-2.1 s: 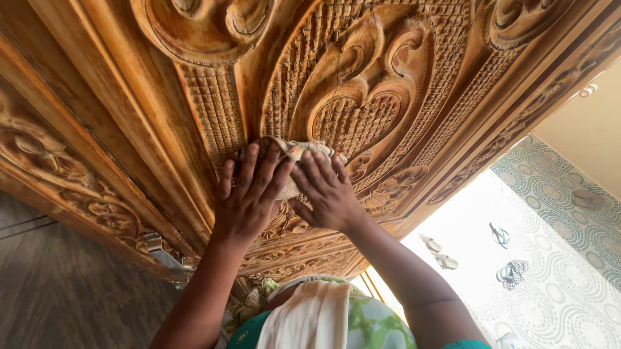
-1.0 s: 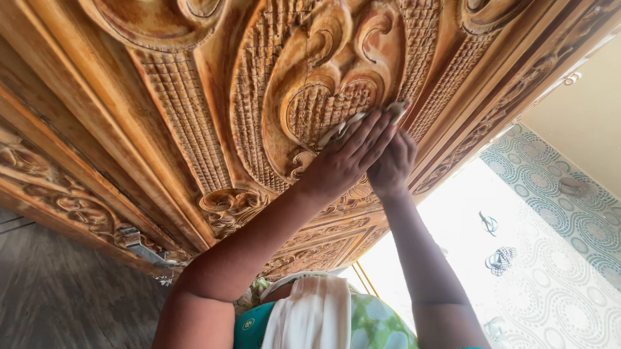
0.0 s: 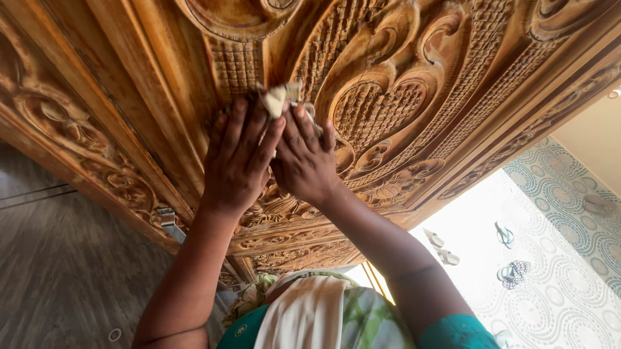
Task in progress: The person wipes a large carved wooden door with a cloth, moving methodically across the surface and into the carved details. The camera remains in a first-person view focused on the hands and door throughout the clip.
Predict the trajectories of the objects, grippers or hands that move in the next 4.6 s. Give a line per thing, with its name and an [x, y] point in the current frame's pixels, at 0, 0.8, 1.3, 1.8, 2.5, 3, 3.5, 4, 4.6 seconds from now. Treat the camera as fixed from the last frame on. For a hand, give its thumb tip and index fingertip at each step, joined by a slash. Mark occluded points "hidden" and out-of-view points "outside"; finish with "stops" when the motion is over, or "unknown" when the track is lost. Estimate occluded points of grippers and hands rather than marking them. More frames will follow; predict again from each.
cream wiping cloth: [277, 107] [317, 193] [344, 189] [294, 200] [291, 212] [349, 211] [445, 171] [471, 160] [419, 227]
left hand: [263, 143]/[276, 123] [310, 214]/[321, 199] [346, 211]/[352, 196] [292, 214]/[296, 203] [278, 239]/[285, 218] [327, 236]/[341, 220] [425, 209]/[440, 181] [466, 186]/[475, 155] [411, 244]/[424, 225]
right hand: [275, 153]/[274, 121] [327, 212]/[316, 203] [357, 208]/[356, 198] [303, 215]/[294, 198] [294, 225]/[284, 214] [343, 227]/[340, 220] [423, 180]/[436, 174] [460, 159]/[472, 139] [403, 228]/[421, 217]

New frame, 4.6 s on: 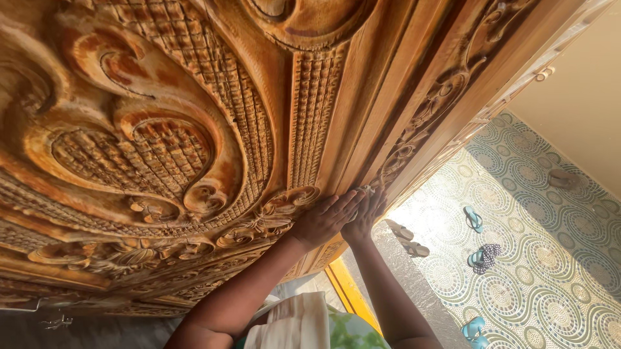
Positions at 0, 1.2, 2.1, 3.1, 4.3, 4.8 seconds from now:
cream wiping cloth: [361, 197] [409, 127] [401, 175] [288, 211] [200, 254] [312, 211]
left hand: [351, 215]/[364, 193] [390, 159]/[414, 128] [389, 198]/[404, 175] [253, 223]/[260, 207] [185, 277]/[188, 260] [289, 239]/[298, 220]
right hand: [347, 201]/[364, 187] [378, 156]/[414, 134] [374, 178]/[399, 169] [258, 221]/[264, 204] [208, 268]/[183, 264] [314, 223]/[300, 220]

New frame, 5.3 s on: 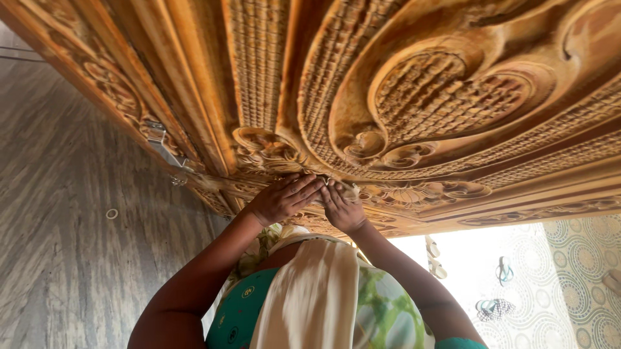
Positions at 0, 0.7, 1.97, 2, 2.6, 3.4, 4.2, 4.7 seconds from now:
cream wiping cloth: [332, 187] [222, 167] [337, 199] [333, 199] [242, 179] [427, 194] [263, 14] outside
left hand: [308, 200]/[321, 186] [197, 182]/[200, 169] [318, 210]/[330, 198] [310, 208]/[321, 196] [206, 184]/[205, 169] [396, 208]/[420, 194] [248, 42]/[248, 7] outside
right hand: [329, 200]/[324, 185] [219, 183]/[200, 164] [330, 214]/[330, 199] [320, 213]/[322, 197] [225, 192]/[205, 174] [412, 201]/[421, 185] [258, 42]/outside outside

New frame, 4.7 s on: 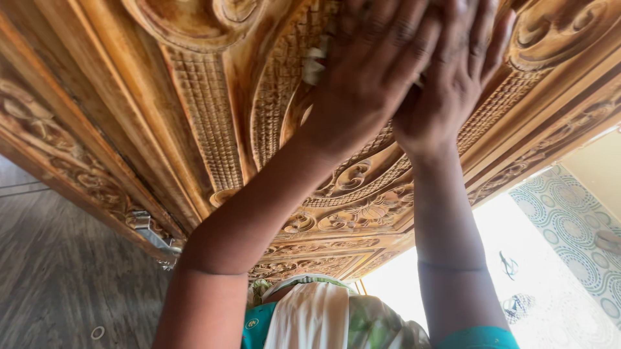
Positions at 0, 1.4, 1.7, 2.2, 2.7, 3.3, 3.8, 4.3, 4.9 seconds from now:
cream wiping cloth: [374, 58] [235, 171] [278, 193] [380, 174] [508, 44] [419, 181] [350, 198] [273, 192] [316, 227]
left hand: [405, 47]/[428, 8] [236, 187]/[223, 163] [276, 211]/[271, 181] [359, 190]/[383, 180] [474, 58]/[514, 20] [400, 191]/[415, 168] [330, 211]/[342, 190] [241, 206]/[241, 186] [299, 244]/[312, 227]
right hand: [420, 49]/outside [245, 193]/[229, 172] [283, 211]/[270, 194] [370, 186]/[374, 172] [483, 63]/[500, 45] [397, 188]/[406, 186] [324, 220]/[332, 205] [255, 221]/[244, 200] [316, 249]/[310, 236]

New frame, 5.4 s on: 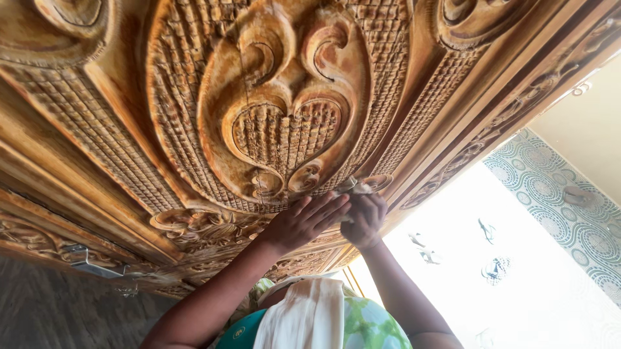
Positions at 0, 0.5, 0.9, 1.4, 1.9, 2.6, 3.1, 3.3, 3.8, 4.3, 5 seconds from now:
cream wiping cloth: [352, 192] [458, 84] [402, 166] [406, 180] [502, 67] [406, 189] [347, 210] [312, 215] [248, 237] [201, 141] [70, 23]
left hand: [331, 220]/[349, 202] [425, 136]/[448, 103] [392, 191]/[406, 168] [399, 196]/[414, 177] [481, 81]/[509, 58] [393, 203]/[404, 188] [320, 223]/[333, 208] [283, 232]/[296, 216] [219, 261]/[232, 243] [201, 181]/[185, 156] [72, 41]/outside
right hand: [348, 205]/[347, 200] [428, 109]/[439, 94] [385, 177]/[396, 165] [389, 191]/[399, 175] [492, 75]/[503, 47] [389, 205]/[399, 188] [320, 225]/[327, 203] [288, 234]/[291, 215] [254, 246]/[239, 235] [215, 156]/[220, 156] [109, 39]/outside

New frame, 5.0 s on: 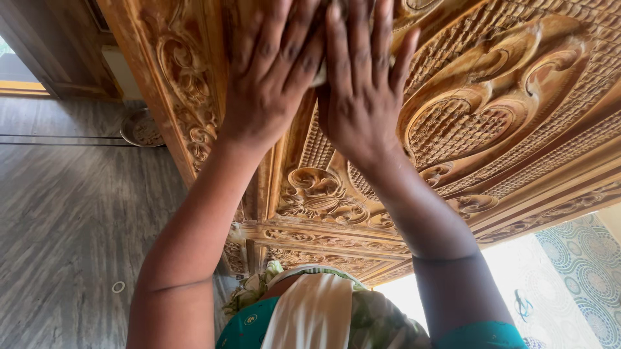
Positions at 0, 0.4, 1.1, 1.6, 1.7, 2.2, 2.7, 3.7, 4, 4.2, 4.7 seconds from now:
cream wiping cloth: [323, 48] [328, 27] [200, 77] [183, 97] [194, 128] [242, 156] [233, 90] [243, 125] [243, 182] [245, 207] [252, 131]
left hand: [312, 61]/[322, 21] [285, 68]/[310, 31] [166, 97]/[172, 73] [164, 129]/[157, 100] [181, 155]/[173, 129] [236, 174]/[241, 155] [226, 121]/[225, 87] [221, 148]/[227, 126] [237, 197]/[241, 180] [233, 223]/[238, 207] [235, 164]/[231, 142]
right hand: [336, 63]/[342, 11] [324, 77]/[327, 25] [189, 111]/[170, 74] [183, 134]/[158, 99] [193, 161]/[171, 129] [252, 172]/[240, 152] [253, 120]/[236, 88] [240, 152]/[238, 130] [245, 194]/[236, 176] [248, 222]/[238, 208] [242, 162]/[236, 142]

